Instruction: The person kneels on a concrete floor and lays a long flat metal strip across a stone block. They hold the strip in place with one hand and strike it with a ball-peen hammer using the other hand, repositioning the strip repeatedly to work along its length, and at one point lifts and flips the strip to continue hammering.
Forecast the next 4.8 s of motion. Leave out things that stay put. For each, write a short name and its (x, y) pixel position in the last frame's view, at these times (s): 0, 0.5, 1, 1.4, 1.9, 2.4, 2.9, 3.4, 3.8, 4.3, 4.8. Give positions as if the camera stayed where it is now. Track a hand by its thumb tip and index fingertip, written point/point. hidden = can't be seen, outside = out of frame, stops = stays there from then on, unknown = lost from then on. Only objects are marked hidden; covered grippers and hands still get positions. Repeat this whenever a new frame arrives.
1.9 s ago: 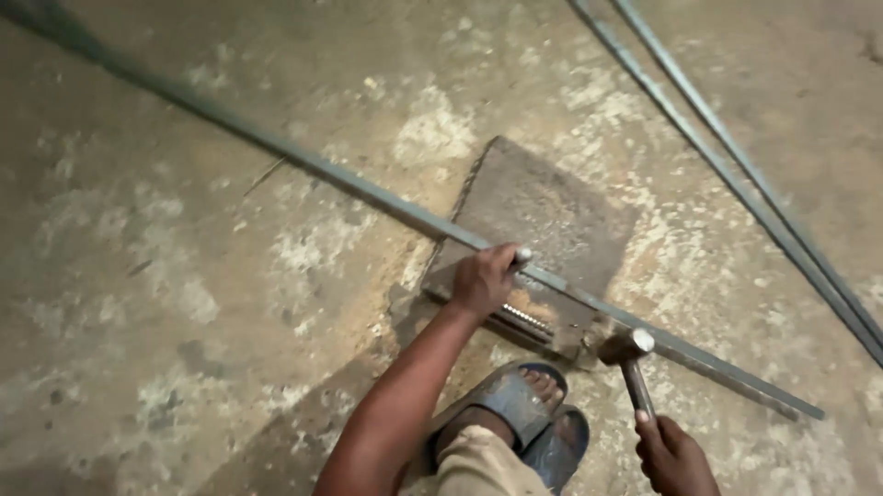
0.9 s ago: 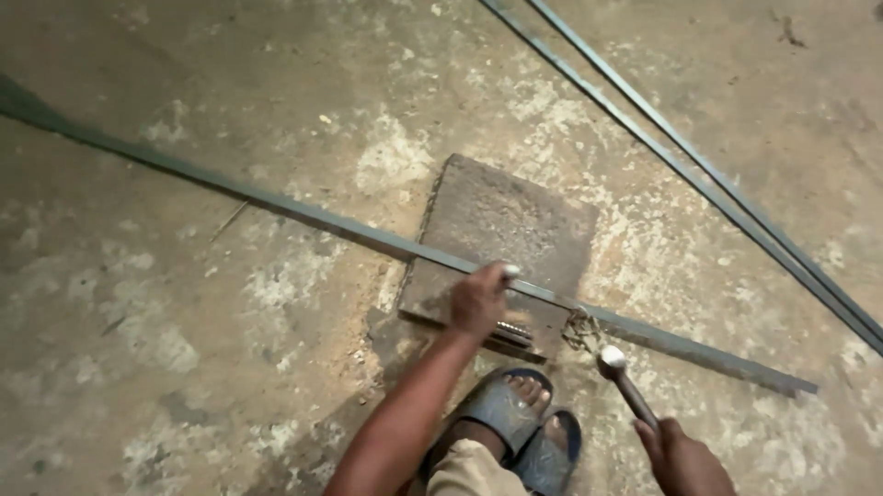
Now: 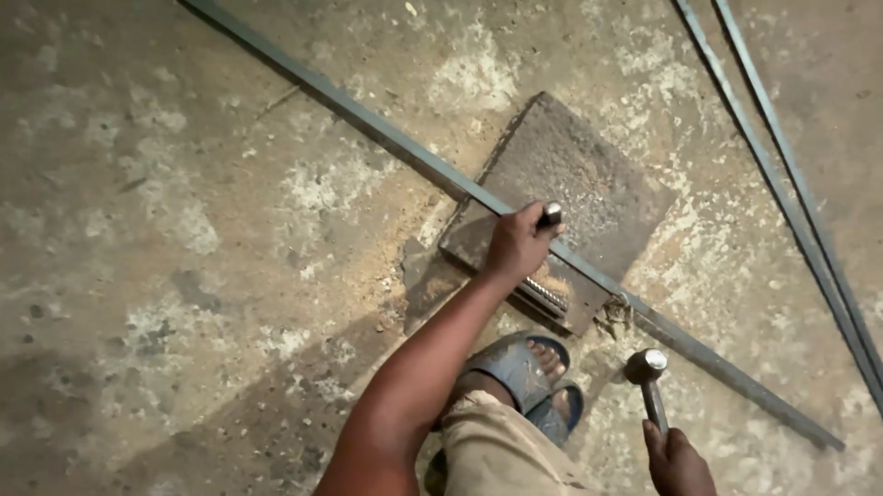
long flat metal strip: (448, 174) (461, 165) (459, 143) (455, 142) (429, 133) (433, 140) (435, 156) (437, 173) (448, 181) stops
hammer: (650, 393) (660, 382) (666, 372) (666, 369) (663, 376) (661, 383) (649, 395) (639, 404) (643, 406) (638, 397) (605, 308)
short steel punch: (549, 216) (550, 198) (557, 199) (547, 195) (451, 147) (453, 146) (465, 181) (543, 230) (544, 231) (566, 257) (571, 261)
left hand: (565, 224)/(551, 216) (565, 208)/(550, 199) (570, 210)/(559, 196) (555, 198)/(547, 197) (472, 149)/(458, 155) (472, 150)/(456, 158) (489, 193)/(476, 192) (557, 241)/(551, 237) (558, 241)/(550, 234) (559, 257)/(568, 246) (554, 263)/(574, 251)
right hand: (647, 424)/(662, 449) (652, 415)/(665, 440) (660, 426)/(669, 443) (663, 421)/(677, 441) (657, 409)/(669, 437) (654, 416)/(665, 444) (644, 427)/(654, 454) (633, 433)/(641, 460) (636, 436)/(643, 459) (639, 429)/(631, 453) (613, 351)/(623, 353)

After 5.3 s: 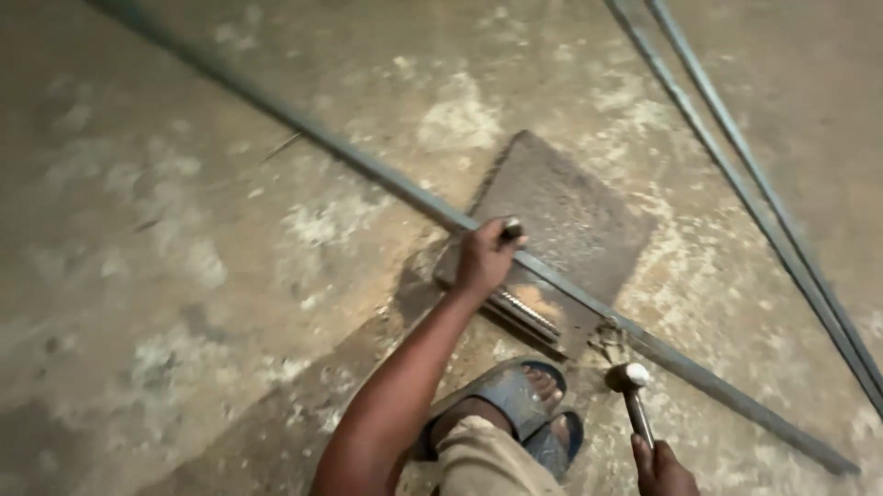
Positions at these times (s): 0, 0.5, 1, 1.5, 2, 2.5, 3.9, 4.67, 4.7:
long flat metal strip: (435, 204) (459, 218) (454, 216) (433, 207) (459, 218) (499, 235) (456, 227) (477, 242) (478, 242)
hammer: (633, 401) (633, 389) (628, 395) (618, 379) (577, 310) (641, 417) (628, 407) (774, 408) (829, 441)
short steel punch: (509, 231) (518, 237) (516, 241) (530, 258) (544, 270) (599, 294) (534, 260) (555, 286) (556, 285)
left hand: (524, 239)/(515, 233) (532, 245)/(521, 243) (529, 247)/(518, 245) (523, 264)/(531, 251) (531, 272)/(550, 257) (585, 297)/(595, 291) (547, 269)/(539, 263) (541, 284)/(556, 272) (541, 285)/(557, 272)
right hand: (637, 437)/(646, 451) (636, 425)/(649, 447) (628, 430)/(640, 454) (629, 421)/(624, 444) (588, 356)/(603, 360) (645, 451)/(660, 465) (632, 442)/(645, 465) (719, 446)/(692, 439) (735, 453)/(706, 439)

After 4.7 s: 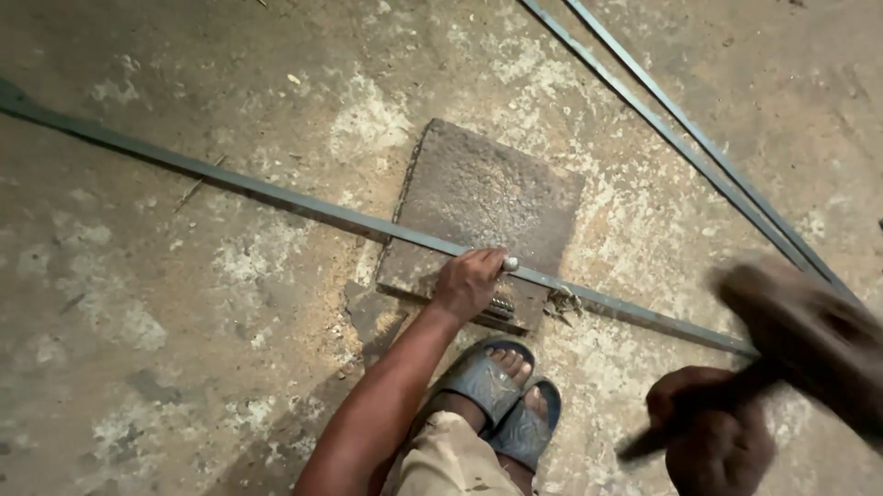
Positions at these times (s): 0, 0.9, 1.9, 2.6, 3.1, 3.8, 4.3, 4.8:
long flat metal strip: (421, 240) (418, 227) (410, 233) (435, 242) (475, 242) (459, 240) (457, 242) (459, 250)
hammer: (773, 365) (609, 357) (597, 351) (545, 307) (578, 332) (613, 359) (611, 363) (664, 324)
short steel punch: (506, 265) (455, 228) (479, 247) (490, 257) (548, 258) (469, 232) (469, 235) (488, 256)
left hand: (492, 267)/(504, 252) (467, 232)/(454, 231) (474, 252)/(476, 244) (477, 262)/(487, 251) (539, 265)/(542, 258) (483, 238)/(472, 232) (483, 240)/(473, 234) (477, 263)/(482, 255)
right hand: (690, 397)/(664, 387) (612, 385)/(631, 397) (611, 389)/(618, 407) (559, 350)/(577, 353) unknown

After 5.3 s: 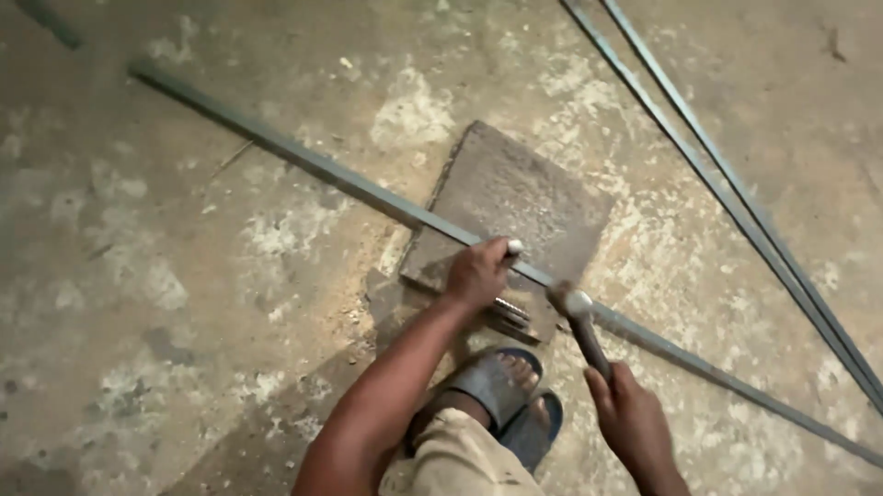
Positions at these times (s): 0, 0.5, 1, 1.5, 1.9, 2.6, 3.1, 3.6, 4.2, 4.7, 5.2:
long flat metal strip: (499, 259) (501, 250) (502, 249) (514, 263) (524, 267) (538, 279) (537, 281) (542, 283) (544, 286) (559, 299) (552, 294)
hammer: (584, 331) (624, 378) (620, 380) (715, 349) (561, 299) (605, 360) (625, 389) (625, 396) (623, 399) (809, 467) (599, 368)
short steel punch: (510, 251) (499, 234) (503, 233) (524, 260) (522, 266) (541, 250) (498, 242) (499, 243) (512, 251) (523, 275) (484, 243)
left hand: (509, 262)/(513, 253) (513, 240)/(500, 237) (517, 241)/(503, 239) (511, 261)/(520, 253) (511, 265)/(525, 257) (545, 255)/(542, 254) (512, 249)/(499, 246) (511, 250)/(498, 248) (511, 259)/(510, 255) (506, 274)/(521, 270) (497, 252)/(486, 250)
right hand: (591, 382)/(605, 385) (632, 416)/(644, 439) (626, 417)/(639, 441) (706, 420)/(679, 412) (576, 347)/(589, 347) unknown

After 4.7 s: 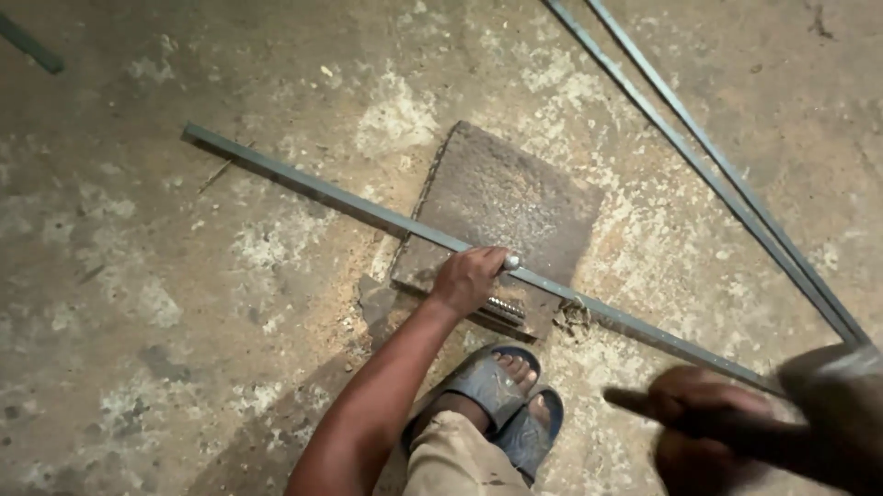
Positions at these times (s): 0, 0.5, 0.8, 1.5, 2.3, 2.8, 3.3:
long flat metal strip: (545, 284) (538, 279) (531, 271) (535, 271) (551, 276) (575, 293) (573, 296)
hammer: (793, 427) (590, 348) (607, 370) (610, 370) (743, 374) (646, 365) (606, 361)
short steel punch: (508, 263) (466, 234) (461, 226) (467, 225) (493, 245) (513, 251) (490, 226)
left hand: (490, 263)/(505, 257) (480, 242)/(469, 241) (475, 229)/(461, 227) (481, 232)/(469, 230) (479, 250)/(490, 239) (502, 255)/(505, 250) (501, 230)/(492, 230)
right hand: (724, 429)/(687, 423) (606, 396)/(619, 399) (615, 404)/(626, 414) (617, 408)/(631, 425) (626, 358)/(616, 351) unknown

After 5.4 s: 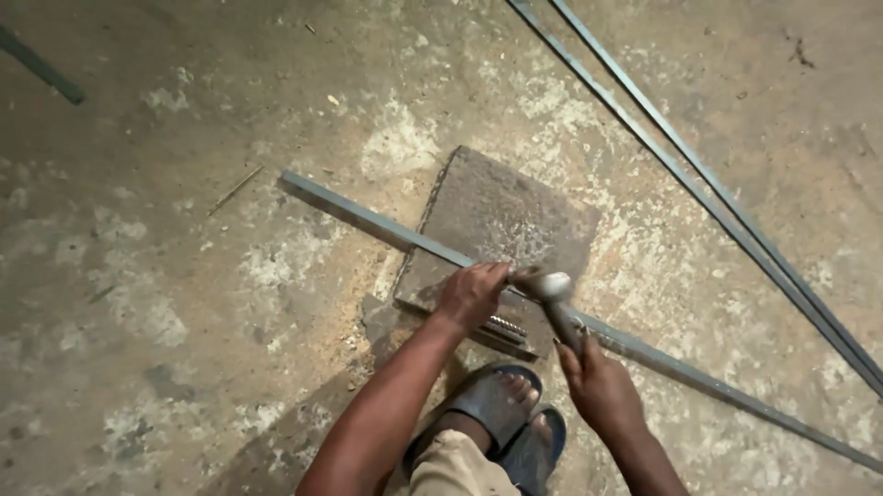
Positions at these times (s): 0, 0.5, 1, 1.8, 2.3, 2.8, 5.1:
long flat metal strip: (618, 338) (610, 327) (604, 331) (613, 330) (619, 334) (638, 337) (644, 355)
hammer: (556, 313) (591, 364) (616, 400) (708, 342) (575, 332) hidden (642, 393)
short steel punch: (509, 277) (474, 244) (478, 249) (497, 266) (494, 260) (562, 280) (505, 249)
left hand: (496, 284)/(507, 275) (487, 249)/(472, 247) (491, 257)/(477, 253) (485, 272)/(491, 263) (487, 271)/(492, 260) (548, 287)/(550, 279) (515, 256)/(502, 249)

